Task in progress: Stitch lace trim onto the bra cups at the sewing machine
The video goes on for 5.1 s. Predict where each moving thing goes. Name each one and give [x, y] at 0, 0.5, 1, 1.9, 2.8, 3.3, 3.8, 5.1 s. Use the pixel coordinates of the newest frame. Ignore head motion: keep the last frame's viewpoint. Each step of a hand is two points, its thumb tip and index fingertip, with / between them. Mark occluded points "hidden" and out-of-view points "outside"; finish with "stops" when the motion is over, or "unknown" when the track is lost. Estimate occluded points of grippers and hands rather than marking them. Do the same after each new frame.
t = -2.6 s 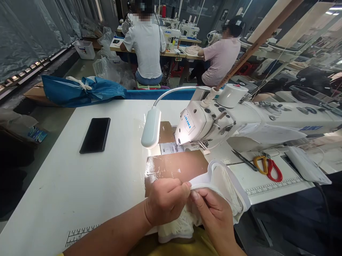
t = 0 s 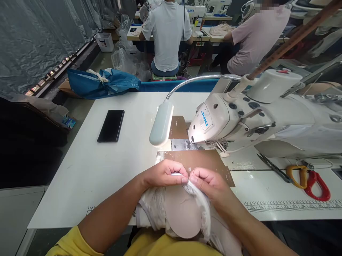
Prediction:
white lace bra with padded cups: [196, 212] [198, 208] [195, 215] [199, 211] [200, 211] [201, 212] [201, 204] [204, 202]
hand sewing needle with white thread: [189, 178] [196, 168] [202, 167] [260, 158] [278, 158] hidden hidden hidden
left hand: [188, 179]/[188, 180] [189, 179]/[188, 180] [189, 183]/[189, 184] [186, 177]/[189, 178] [187, 180]/[187, 183] [187, 186]/[183, 187] [189, 192]/[179, 192] [191, 190]/[181, 190]
right hand: [191, 171]/[196, 182] [195, 168]/[199, 178] [203, 162]/[204, 170] [251, 161]/[254, 162] [267, 162]/[271, 163] [285, 163]/[298, 168] [223, 190]/[216, 189] [215, 194]/[203, 191]

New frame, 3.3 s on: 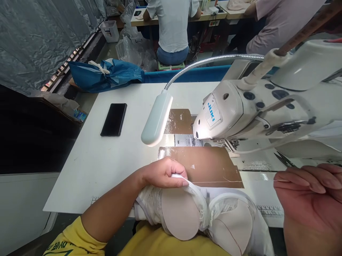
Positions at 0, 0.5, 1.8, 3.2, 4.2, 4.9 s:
white lace bra with padded cups: [202, 215] [203, 207] [206, 205] [205, 206] [202, 217] [203, 214]
left hand: [188, 186]/[185, 186] [190, 193]/[180, 191] [192, 191]/[182, 190] [193, 190]/[189, 186] [192, 190]/[196, 194] [191, 187]/[196, 192]
right hand: [316, 168]/[335, 177] [230, 194]/[221, 193] [220, 197]/[206, 193] [217, 193]/[205, 196] [201, 192]/[197, 196] [198, 191]/[202, 196]

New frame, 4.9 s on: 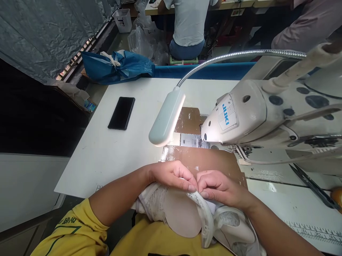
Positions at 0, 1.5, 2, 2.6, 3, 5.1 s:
white lace bra with padded cups: [203, 218] [203, 216] [204, 215] [205, 215] [210, 222] [211, 205]
left hand: [194, 190]/[198, 195] [194, 190]/[199, 194] [195, 189]/[199, 194] [196, 187]/[198, 189] [197, 185]/[198, 183] [196, 168]/[198, 167]
right hand: [200, 194]/[204, 199] [203, 196]/[201, 201] [202, 195]/[204, 201] [202, 187]/[202, 191] [208, 184]/[200, 179] [241, 236]/[231, 243]

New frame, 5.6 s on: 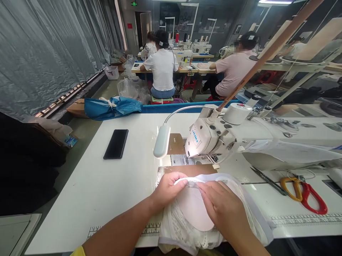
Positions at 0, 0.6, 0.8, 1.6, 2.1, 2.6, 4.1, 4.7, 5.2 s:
white lace bra with padded cups: [208, 209] [208, 208] [208, 208] [207, 208] [207, 208] [207, 211] [222, 222] [221, 220] [219, 218]
left hand: [188, 179]/[190, 184] [188, 179]/[190, 184] [187, 179]/[190, 183] [188, 180]/[189, 184] [187, 179]/[189, 183] [188, 186]/[190, 189] [196, 230]/[207, 225] [194, 228]/[205, 223] [194, 225]/[206, 217]
right hand: [203, 188]/[197, 185] [202, 187]/[196, 184] [202, 187]/[196, 183] [202, 189]/[196, 186] [202, 186]/[195, 183] [201, 193]/[196, 192] [209, 230]/[202, 228] [210, 230]/[199, 228] [207, 225]/[201, 227]

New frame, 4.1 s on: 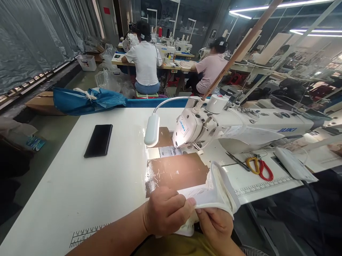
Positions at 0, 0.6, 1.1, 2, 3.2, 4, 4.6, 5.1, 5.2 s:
white lace bra with padded cups: [207, 198] [206, 196] [205, 194] [205, 196] [199, 191] [200, 192] [201, 192] [190, 209] [187, 208]
left hand: [187, 208]/[196, 201] [185, 208]/[195, 200] [185, 204]/[195, 195] [189, 207]/[194, 199] [182, 194]/[189, 189] [181, 191]/[189, 184] [180, 184]/[185, 183] [181, 182]/[184, 181] [180, 183]/[183, 181]
right hand: [197, 207]/[191, 207] [197, 207]/[188, 208] [195, 203]/[190, 206] [196, 206]/[190, 208] [191, 193]/[187, 197] [190, 191]/[188, 199] [189, 187]/[182, 188] [188, 175]/[187, 183] [183, 175]/[185, 183]

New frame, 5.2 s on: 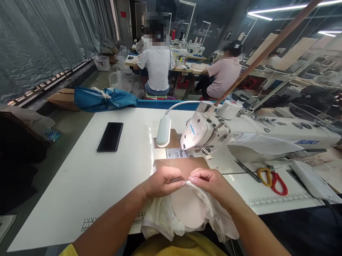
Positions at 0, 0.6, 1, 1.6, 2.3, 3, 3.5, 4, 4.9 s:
white lace bra with padded cups: [192, 210] [194, 210] [194, 209] [193, 204] [194, 204] [196, 204] [197, 206] [200, 199] [200, 198]
hand sewing needle with white thread: hidden [184, 175] [202, 165] [222, 157] [236, 156] [237, 157] [256, 157] hidden hidden
left hand: [186, 185]/[189, 184] [185, 181]/[185, 183] [184, 183]/[186, 179] [182, 178]/[183, 182] [183, 179]/[184, 183] [184, 181]/[183, 186] [185, 188]/[180, 190] [187, 193]/[177, 196] [189, 195]/[183, 190]
right hand: [190, 178]/[191, 186] [189, 170]/[191, 176] [205, 162]/[205, 167] [221, 158]/[222, 161] [231, 157]/[235, 159] [234, 158]/[238, 159] [247, 160]/[253, 161] [217, 184]/[212, 182] [207, 193]/[198, 195]

